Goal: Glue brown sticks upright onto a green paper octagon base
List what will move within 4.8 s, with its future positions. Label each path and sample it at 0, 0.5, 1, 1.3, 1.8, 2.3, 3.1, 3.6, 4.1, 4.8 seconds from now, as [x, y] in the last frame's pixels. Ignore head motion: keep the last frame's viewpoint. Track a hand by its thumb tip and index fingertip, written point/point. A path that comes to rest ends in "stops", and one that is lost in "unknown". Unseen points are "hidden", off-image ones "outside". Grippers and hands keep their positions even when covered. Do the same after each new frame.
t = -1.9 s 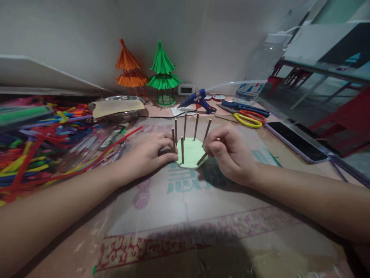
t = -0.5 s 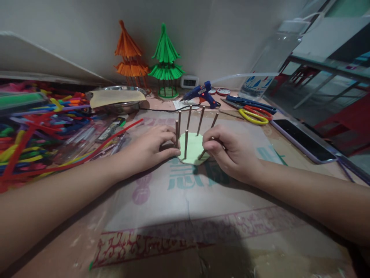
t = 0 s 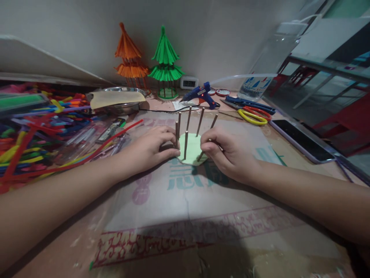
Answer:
brown stick: [201, 154] [201, 154] [201, 154] [201, 154] [192, 138] stops
left hand: [181, 152]/[179, 151] [181, 152]/[179, 151] [182, 152]/[179, 151] [181, 152]/[179, 151] [177, 145]/[174, 145] [177, 145]/[174, 144] [176, 143]/[172, 144] [174, 142]/[174, 141] stops
right hand: [200, 145]/[202, 152] [199, 145]/[200, 152] [197, 146]/[199, 152] [197, 145]/[200, 151] [207, 168]/[201, 163] [203, 162]/[192, 157] unknown

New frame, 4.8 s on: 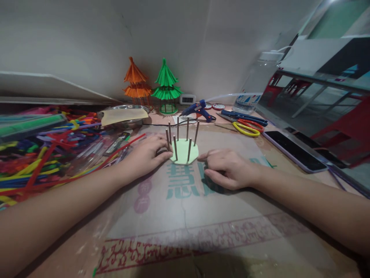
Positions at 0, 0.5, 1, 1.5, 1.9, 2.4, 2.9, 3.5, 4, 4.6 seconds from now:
right hand: [207, 173]/[221, 182] [206, 149]/[199, 150] [201, 149]/[202, 155] [206, 135]/[211, 143] [216, 149]/[220, 154] [196, 158]/[193, 158] [210, 137]/[211, 145] [202, 155]/[197, 154] [206, 165]/[218, 178] [203, 175]/[198, 176]

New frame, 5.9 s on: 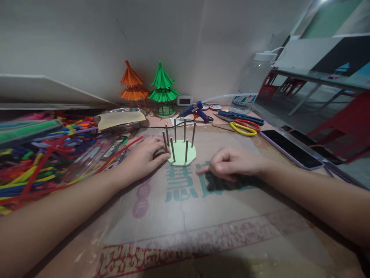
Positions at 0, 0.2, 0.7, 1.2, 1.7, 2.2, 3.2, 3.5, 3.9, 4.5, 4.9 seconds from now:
brown stick: [186, 152] [186, 152] [186, 152] [186, 152] [186, 152] [186, 152] [186, 152] [186, 152] [186, 152] [193, 155] [194, 156]
brown stick: hidden hidden [217, 126] [218, 127] [218, 129] [223, 114] [208, 170] [208, 169] [239, 142] hidden hidden
left hand: [170, 154]/[170, 153] [170, 154]/[169, 155] [166, 155]/[171, 155] [163, 157]/[172, 154] [172, 157]/[172, 157] [169, 158]/[170, 153] [166, 161]/[184, 146] [166, 160]/[181, 146] [159, 149]/[163, 123] [167, 152]/[176, 146] [167, 152]/[175, 153]
right hand: [219, 165]/[235, 177] [226, 174]/[236, 181] [223, 129]/[220, 129] [224, 129]/[221, 127] [226, 128]/[224, 131] [228, 123]/[226, 119] [202, 162]/[189, 145] [203, 160]/[190, 143] [217, 138]/[208, 127] [204, 157]/[192, 157] [203, 154]/[191, 155]

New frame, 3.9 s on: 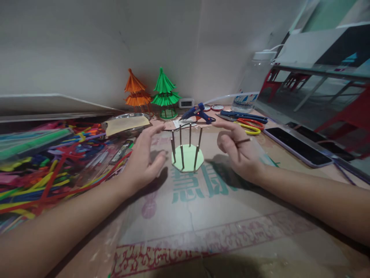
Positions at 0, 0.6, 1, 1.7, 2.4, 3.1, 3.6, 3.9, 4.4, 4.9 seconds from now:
brown stick: [196, 158] [197, 157] [198, 157] [198, 157] [199, 157] [200, 157] [201, 157] [202, 157] [202, 157] [204, 156]
left hand: [163, 152]/[166, 127] [171, 155]/[180, 148] [171, 154]/[180, 155] [170, 153]/[177, 151] [171, 153]/[176, 152] [170, 153]/[174, 154] [170, 153]/[173, 152] [171, 153]/[177, 153] [169, 153]/[174, 155] [168, 157]/[176, 152]
right hand: [220, 139]/[210, 128] [207, 158]/[196, 159] [207, 155]/[195, 156] [208, 156]/[195, 156] [207, 157]/[195, 157] [207, 157]/[195, 159] [207, 157]/[195, 158] [207, 158]/[194, 157] [207, 158]/[195, 158] [212, 151]/[205, 152]

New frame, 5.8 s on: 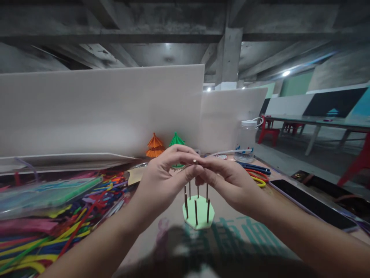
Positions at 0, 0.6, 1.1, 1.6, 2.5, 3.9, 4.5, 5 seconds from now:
brown stick: [197, 162] [194, 166] [196, 164] [197, 161] [198, 166] [195, 162] [188, 169] [190, 187]
left hand: [201, 167]/[205, 166] [201, 167]/[199, 151] [195, 163]/[195, 154] [194, 160]/[191, 156] [191, 167]/[202, 159] [186, 155]/[185, 155] [193, 156]/[192, 165] [195, 157]/[190, 170]
right hand: [197, 171]/[193, 178] [194, 189]/[193, 203] [193, 185]/[198, 196] [197, 177]/[202, 179] [198, 169]/[185, 151] [205, 165]/[203, 159] [191, 183]/[193, 193] [189, 184]/[184, 194]

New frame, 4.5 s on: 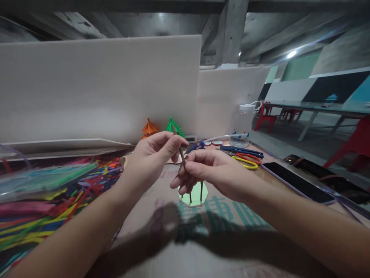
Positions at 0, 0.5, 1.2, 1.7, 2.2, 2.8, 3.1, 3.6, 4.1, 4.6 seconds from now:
brown stick: [180, 149] [182, 167] [183, 151] [187, 149] [176, 156] [171, 161] [173, 167] [174, 165] [173, 162] [172, 162]
blue hot glue gun: [197, 147] [197, 147] [197, 147] [197, 147] [197, 147] [198, 147] [198, 147] [206, 146] [205, 160] [205, 161]
left hand: [185, 134]/[185, 146] [188, 136]/[184, 151] [192, 142]/[192, 148] [195, 153]/[194, 151] [188, 154]/[191, 151] [173, 154]/[168, 160] [172, 157]/[168, 164] [172, 158]/[169, 164] [166, 155]/[169, 161] [166, 154]/[167, 161]
right hand: [182, 162]/[185, 172] [180, 163]/[177, 174] [176, 167]/[180, 173] [181, 169]/[181, 172] [193, 147]/[190, 143] [204, 154]/[206, 148] [199, 154]/[203, 151] [200, 154]/[199, 156] [195, 166]/[198, 173] unknown

